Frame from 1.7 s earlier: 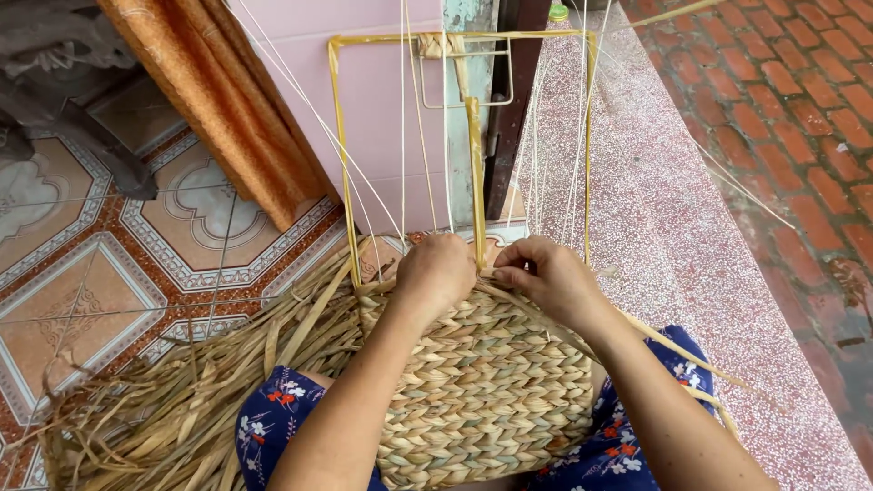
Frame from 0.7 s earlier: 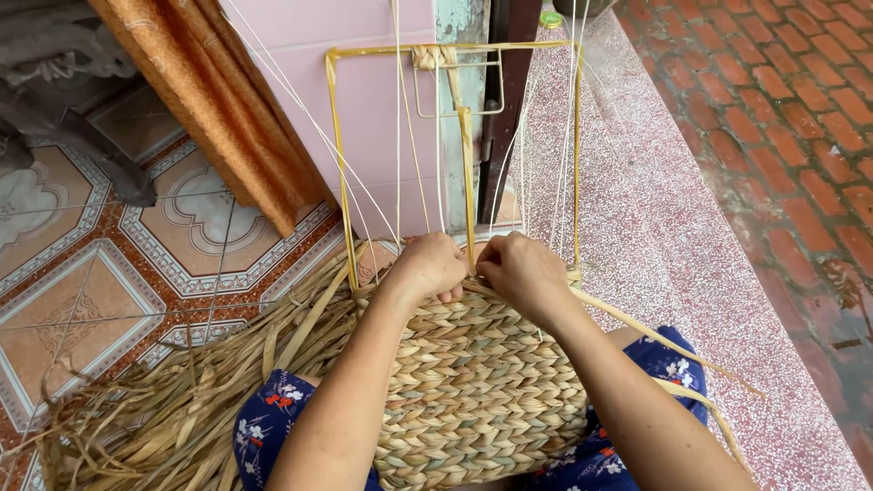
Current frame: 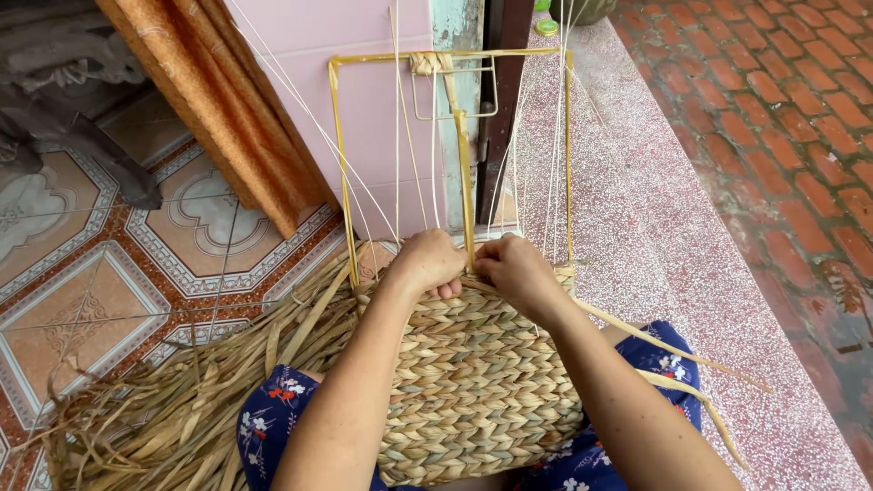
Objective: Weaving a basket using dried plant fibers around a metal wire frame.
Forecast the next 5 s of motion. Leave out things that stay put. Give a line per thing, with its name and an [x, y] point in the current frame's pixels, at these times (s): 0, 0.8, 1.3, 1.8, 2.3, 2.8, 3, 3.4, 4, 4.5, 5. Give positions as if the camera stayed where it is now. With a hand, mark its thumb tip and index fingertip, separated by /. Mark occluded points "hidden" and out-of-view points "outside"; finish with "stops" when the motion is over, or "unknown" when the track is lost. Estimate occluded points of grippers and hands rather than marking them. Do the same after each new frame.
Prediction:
dried fiber strand: [641, 334] [646, 343] [676, 356] [669, 353] [668, 361] [588, 345] [559, 330] [605, 232] [672, 323] [536, 281] [537, 286]
dried fiber strand: [668, 383] [660, 390] [643, 303] [540, 210] [585, 267] [533, 280] [524, 278] [535, 287] [548, 299] [552, 316] [549, 309]
left hand: [460, 257]/[457, 280] [465, 302]/[494, 262] [478, 278]/[479, 276] [480, 269]/[481, 266] [489, 266]/[484, 270] [495, 260]/[492, 269] [495, 261]/[486, 258] [508, 270]/[499, 273] [499, 267]/[494, 259] [503, 290]/[516, 275] [512, 280]/[500, 264]
right hand: [478, 265]/[477, 270] [504, 303]/[511, 285] [510, 265]/[523, 248] [505, 245]/[500, 237] [574, 298]/[561, 302] [548, 287]/[557, 278] [542, 279]/[556, 271] [542, 267]/[541, 256] [613, 259]/[606, 269] [555, 289]/[565, 259] [559, 292]/[584, 284]

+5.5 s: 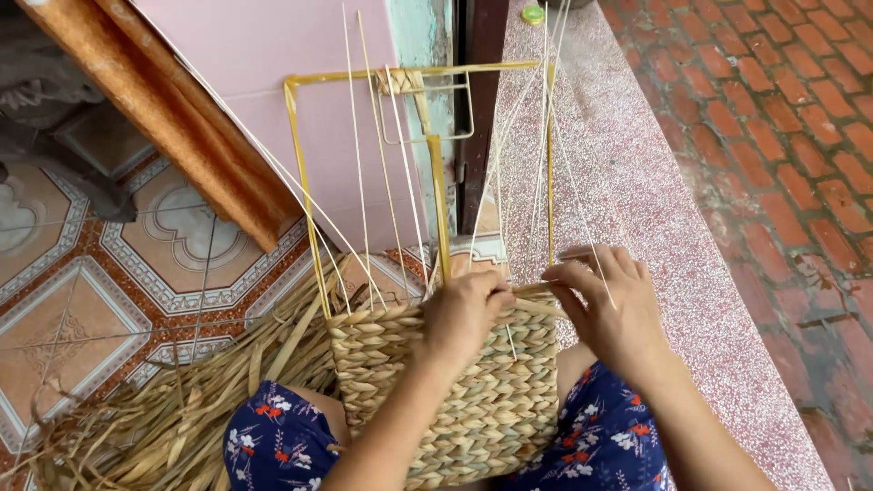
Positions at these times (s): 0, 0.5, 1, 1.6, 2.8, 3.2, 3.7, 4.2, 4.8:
dried fiber strand: [526, 304] [536, 320] [540, 323] [540, 319] [529, 304] [693, 266] [681, 248] [682, 332] hidden
dried fiber strand: [532, 288] [572, 264] [568, 290] [540, 290] [559, 275] [558, 293] [557, 314] stops
left hand: [509, 293]/[503, 290] [490, 288]/[489, 277] [506, 280]/[505, 281] [502, 264]/[506, 273] [512, 270]/[501, 252] [529, 275]/[517, 274] [514, 271]/[510, 256] [533, 280]/[535, 277] [534, 275]/[525, 257]
right hand: [544, 292]/[541, 281] [520, 246]/[520, 244] [627, 266]/[612, 273] [562, 292]/[579, 299] [543, 316]/[547, 291] [546, 276]/[547, 260] [552, 243]/[548, 244] [550, 283]/[556, 264] [552, 295]/[570, 282]

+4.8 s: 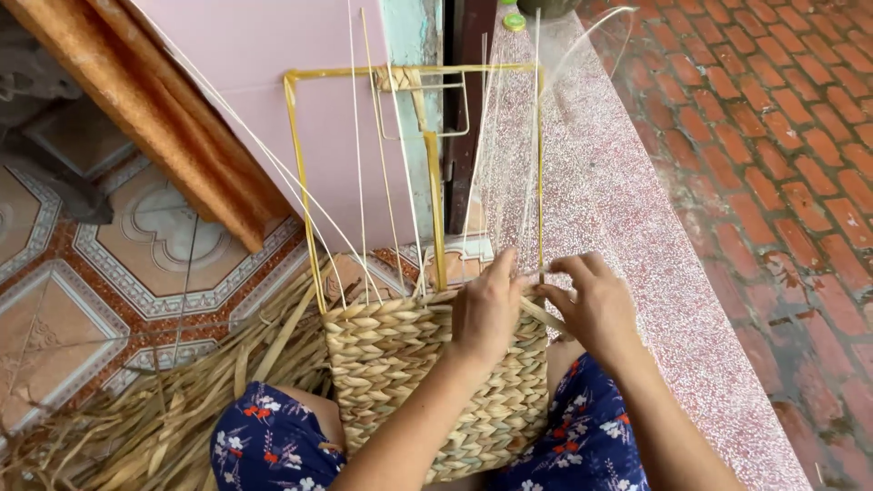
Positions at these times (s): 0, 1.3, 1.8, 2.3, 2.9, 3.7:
woven basket on wire frame: [434, 346] [432, 338] [437, 340] [432, 343] [431, 351] [471, 378]
dried fiber strand: [543, 316] [670, 291] [547, 284] [543, 282] [659, 329] [767, 440]
left hand: [524, 275]/[514, 258] [527, 266]/[523, 275] [530, 267]/[525, 274] [527, 271]/[519, 283] [544, 274]/[534, 292] [625, 353]/[617, 353]
right hand: [540, 295]/[557, 282] [597, 262]/[582, 260] [552, 284]/[543, 285] [560, 285]/[559, 271] [561, 297]/[560, 280] [651, 373]/[656, 361]

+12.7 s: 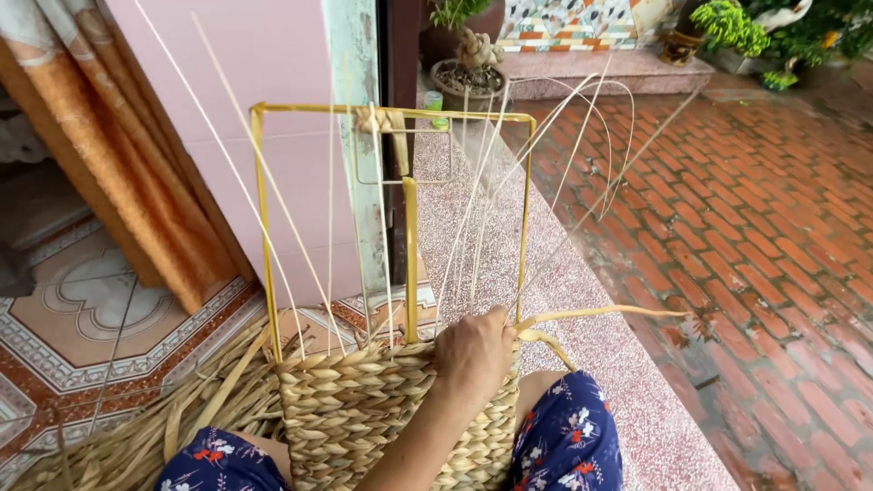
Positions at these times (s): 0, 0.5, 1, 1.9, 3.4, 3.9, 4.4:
dried fiber strand: [550, 342] [531, 336] [530, 348] [531, 353] [489, 318] [493, 406] [461, 445]
dried fiber strand: [600, 311] [546, 258] [514, 236] [665, 335] [537, 341] [497, 288] [460, 237]
left hand: [514, 330]/[501, 333] [509, 337]/[502, 347] [509, 328]/[496, 341] [522, 327]/[516, 315] [501, 367]/[486, 352] [489, 449]/[494, 457] [488, 326]/[475, 318]
right hand: [688, 466]/[679, 448] [536, 302]/[533, 296] [518, 298]/[515, 294] [561, 328]/[554, 317] [506, 342]/[504, 314] [504, 341]/[493, 319] [498, 324]/[489, 314]

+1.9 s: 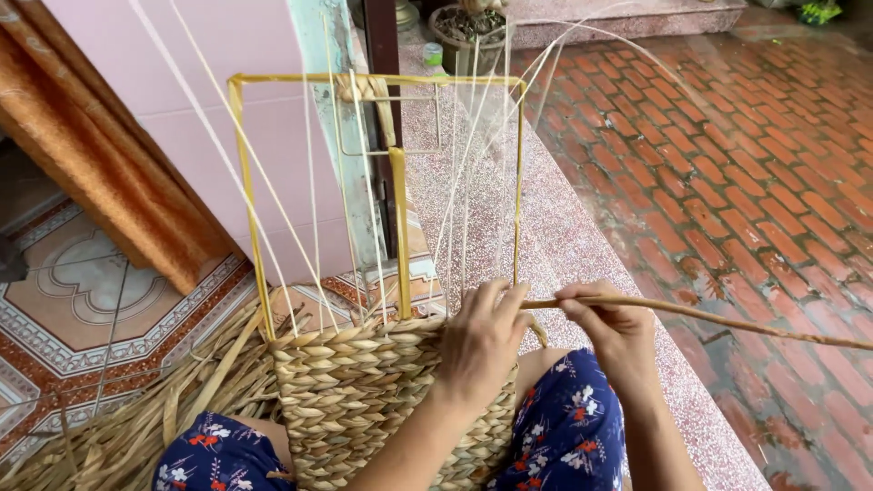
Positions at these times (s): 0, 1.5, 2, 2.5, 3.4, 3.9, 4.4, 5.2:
dried fiber strand: [537, 331] [493, 296] [498, 387] [467, 423] [488, 394] [489, 365] [380, 395] [411, 329]
dried fiber strand: [682, 311] [545, 318] [503, 264] [463, 211] [400, 318] [375, 354] [365, 364] [350, 381]
left hand: [528, 305]/[522, 292] [507, 346]/[491, 331] [494, 429]/[499, 437] [494, 303]/[480, 295] [456, 317]/[445, 305] [487, 333]/[469, 302] [444, 309]/[449, 317] [478, 281]/[486, 280]
right hand: [570, 305]/[563, 293] [512, 319]/[511, 290] [510, 318]/[499, 296] [504, 301]/[495, 290] [496, 306]/[486, 298] [496, 294]/[492, 283] [485, 311]/[477, 289] [484, 295]/[479, 297]

